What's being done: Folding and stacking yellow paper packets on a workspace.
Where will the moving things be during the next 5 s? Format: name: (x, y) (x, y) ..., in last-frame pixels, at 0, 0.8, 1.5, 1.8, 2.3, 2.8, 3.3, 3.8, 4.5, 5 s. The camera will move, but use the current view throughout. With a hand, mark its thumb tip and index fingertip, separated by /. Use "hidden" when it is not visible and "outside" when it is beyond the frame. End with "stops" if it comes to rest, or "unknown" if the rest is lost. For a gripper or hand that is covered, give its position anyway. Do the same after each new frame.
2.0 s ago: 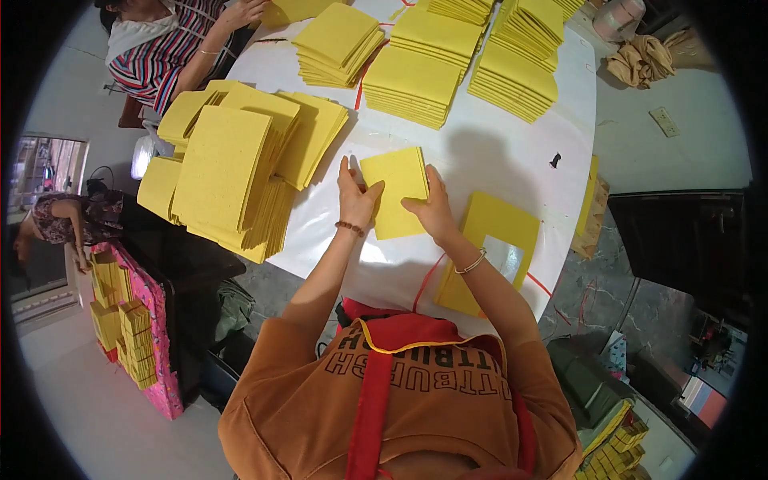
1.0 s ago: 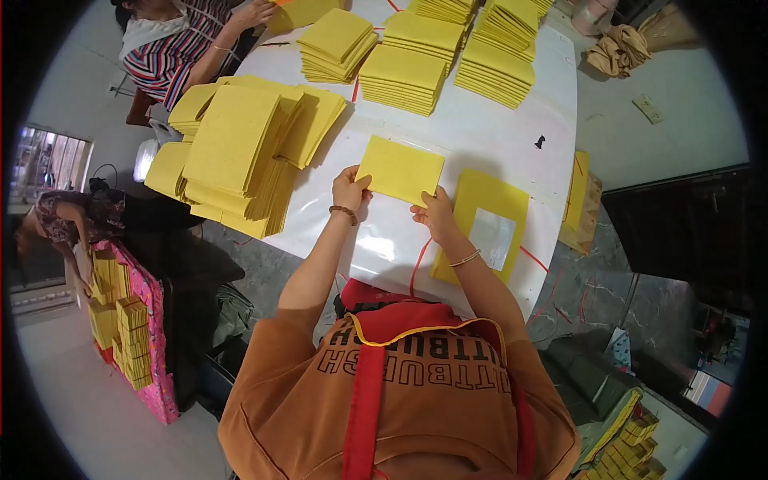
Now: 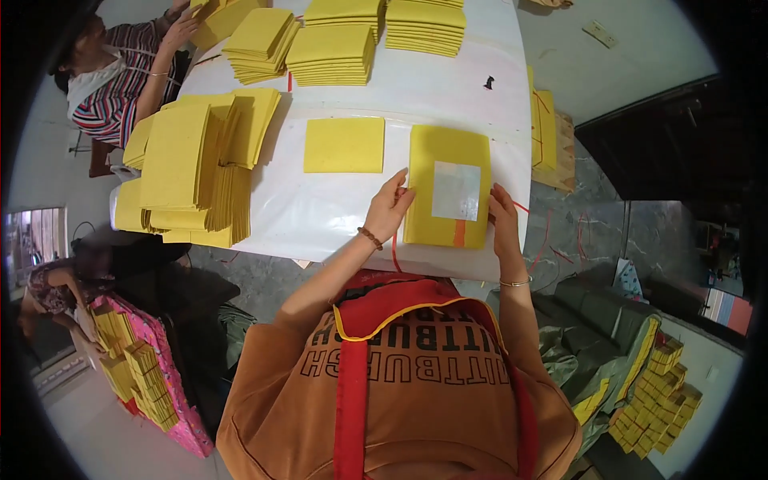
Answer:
yellow paper packet with silver foil: (448, 187) (448, 187) (453, 187) (451, 189) (452, 184) (452, 183) (452, 185) (451, 183) (453, 187) (452, 219)
left hand: (409, 194)/(403, 174) (418, 196)/(412, 166) (433, 238)/(444, 218) (430, 245)/(439, 231) (434, 226)/(432, 224) (431, 222)/(430, 219) (431, 218)/(431, 217) (432, 213)/(430, 211) (418, 213)/(435, 193) (417, 235)/(433, 228)
right hand: (492, 197)/(492, 184) (481, 204)/(489, 182) (468, 217)/(467, 200) (480, 208)/(472, 202) (497, 201)/(475, 200) (503, 215)/(483, 212) (501, 215)/(482, 212) (474, 224)/(479, 210) (481, 233)/(482, 220) (469, 247)/(466, 230)

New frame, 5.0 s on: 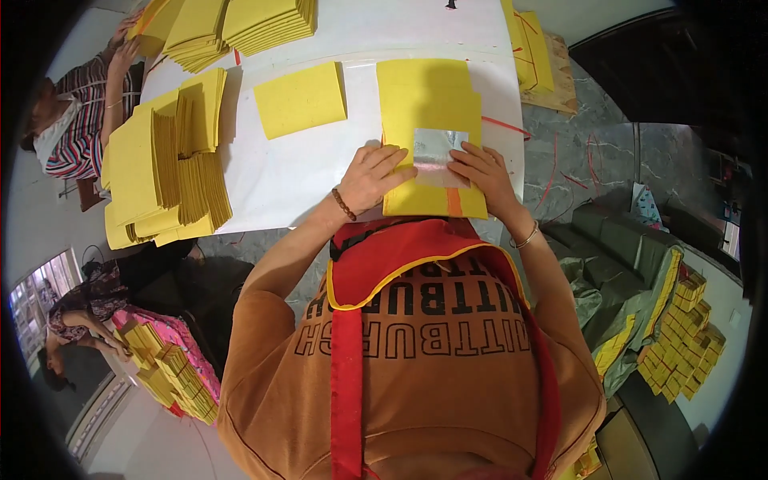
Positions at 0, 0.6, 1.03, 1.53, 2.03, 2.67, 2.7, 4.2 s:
yellow paper packet with silver foil: (433, 154) (435, 120) (434, 121) (435, 123) (432, 121) (297, 94) (298, 96) (302, 98)
left hand: (397, 178)/(414, 166) (405, 121)/(390, 128) (403, 120)/(390, 117) (443, 147)/(446, 114) (432, 155)/(446, 127) (304, 111)/(308, 84) (305, 113)/(310, 86) (422, 182)/(429, 162)
right hand: (460, 182)/(453, 163) (464, 137)/(468, 120) (466, 136)/(470, 121) (461, 145)/(473, 120) (467, 158)/(465, 140) (485, 144)/(482, 133) (484, 144)/(480, 133) (459, 147)/(455, 138)

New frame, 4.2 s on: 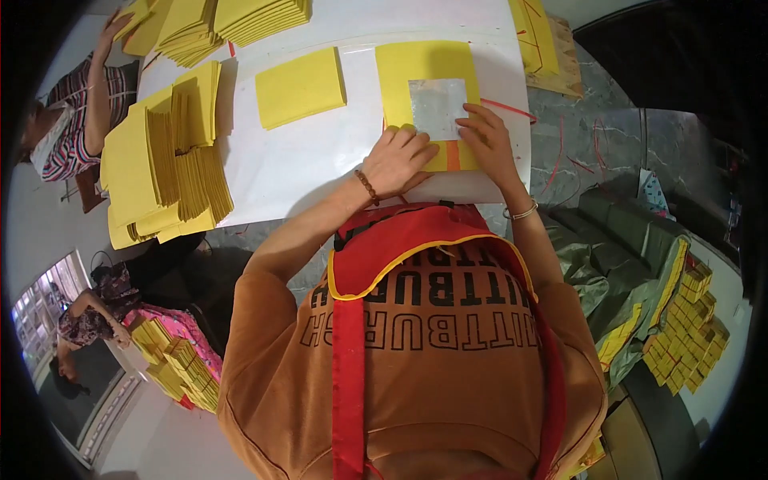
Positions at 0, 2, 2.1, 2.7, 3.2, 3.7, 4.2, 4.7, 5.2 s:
yellow paper packet with silver foil: (428, 106) (436, 135) (434, 129) (433, 109) (433, 106) (432, 106) (435, 101) (301, 89) (303, 90)
left hand: (426, 168)/(433, 148) (390, 153)/(409, 139) (394, 160)/(404, 148) (399, 112)/(390, 110) (432, 122)/(439, 96) (436, 134)/(440, 100) (429, 121)/(442, 91) (300, 109)/(312, 78) (305, 118)/(315, 84)
right hand: (464, 132)/(460, 122) (471, 151)/(465, 134) (465, 167)/(458, 150) (463, 120)/(470, 100) (463, 118)/(470, 98) (438, 157)/(446, 122) (513, 121)/(506, 106) (497, 121)/(491, 112) (494, 124)/(492, 114)

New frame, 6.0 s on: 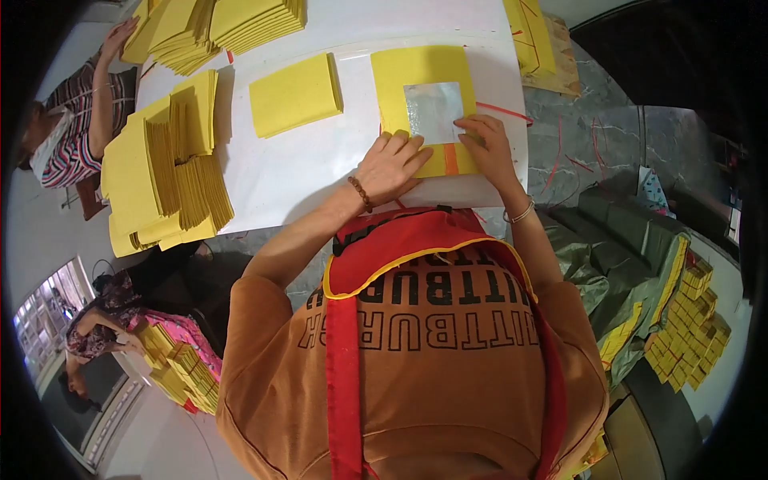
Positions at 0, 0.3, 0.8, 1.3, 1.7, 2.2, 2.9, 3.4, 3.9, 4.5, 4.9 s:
yellow paper packet with silver foil: (425, 112) (425, 107) (425, 104) (426, 102) (430, 136) (431, 117) (429, 113) (429, 115) (429, 104) (293, 95) (298, 95)
left hand: (416, 177)/(429, 151) (418, 160)/(418, 155) (409, 151)/(410, 151) (391, 147)/(411, 127) (392, 162)/(405, 151) (397, 131)/(385, 110) (418, 133)/(414, 99) (435, 160)/(446, 123) (422, 124)/(436, 100) (293, 111)/(302, 82) (304, 123)/(308, 89)
right hand: (464, 136)/(461, 123) (480, 123)/(464, 123) (480, 123)/(464, 122) (466, 143)/(465, 125) (463, 169)/(453, 153) (459, 131)/(474, 101) (462, 123)/(469, 106) (440, 160)/(451, 127) (512, 122)/(503, 103) (501, 124)/(489, 114) (497, 125)/(489, 117)

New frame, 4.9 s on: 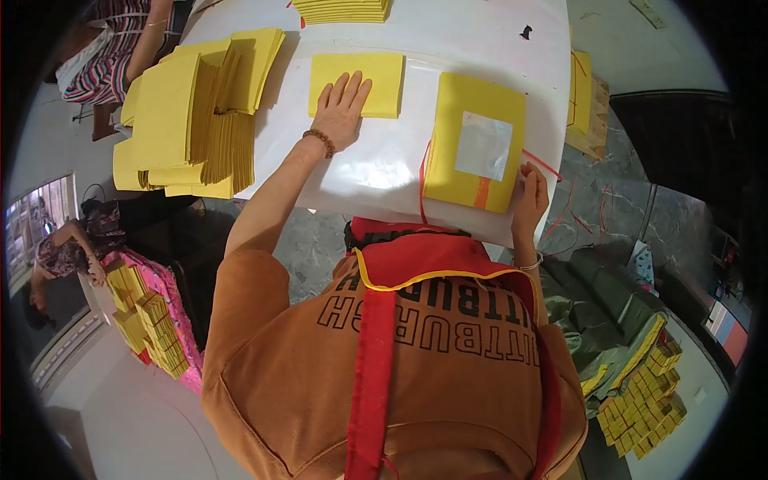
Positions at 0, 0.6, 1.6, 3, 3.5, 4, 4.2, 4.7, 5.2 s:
left hand: (352, 113)/(367, 82) (385, 128)/(400, 88) (454, 176)/(453, 175) (433, 180)/(453, 171) (444, 127)/(430, 131) (446, 125)/(437, 113) (466, 137)/(466, 105) (471, 158)/(481, 129) (468, 151)/(487, 128)
right hand: (531, 174)/(526, 163) (502, 169)/(505, 157) (516, 162)/(506, 155) (492, 200)/(489, 186) (500, 155)/(508, 143) (501, 148)/(504, 140) (501, 147)/(504, 140) (472, 158)/(490, 131) (503, 152)/(512, 131)

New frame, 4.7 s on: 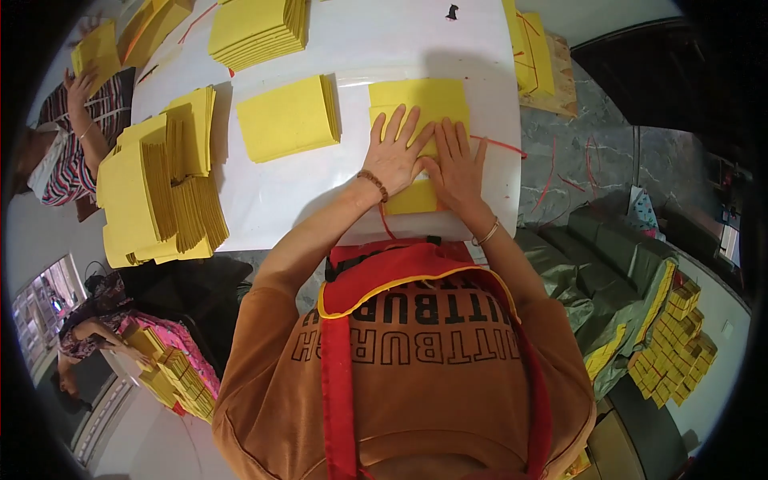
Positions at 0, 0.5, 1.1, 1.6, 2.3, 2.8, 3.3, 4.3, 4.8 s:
yellow paper packet with silver foil: (421, 138) (421, 136) (280, 112) (292, 117) stops
left hand: (425, 160)/(428, 128) (420, 154)/(433, 126) (277, 131)/(288, 100) (294, 147)/(307, 113) (407, 198)/(416, 170) (413, 179)/(413, 176) (412, 171)/(411, 169) (389, 181)/(404, 163) (392, 182)/(387, 176)
right hand: (425, 160)/(437, 128) (455, 146)/(461, 121) (484, 151)/(477, 136) (483, 152)/(478, 139) (447, 165)/(448, 147) (473, 146)/(457, 144) (475, 144)/(455, 145) (453, 169)/(452, 150) (451, 190)/(446, 171)

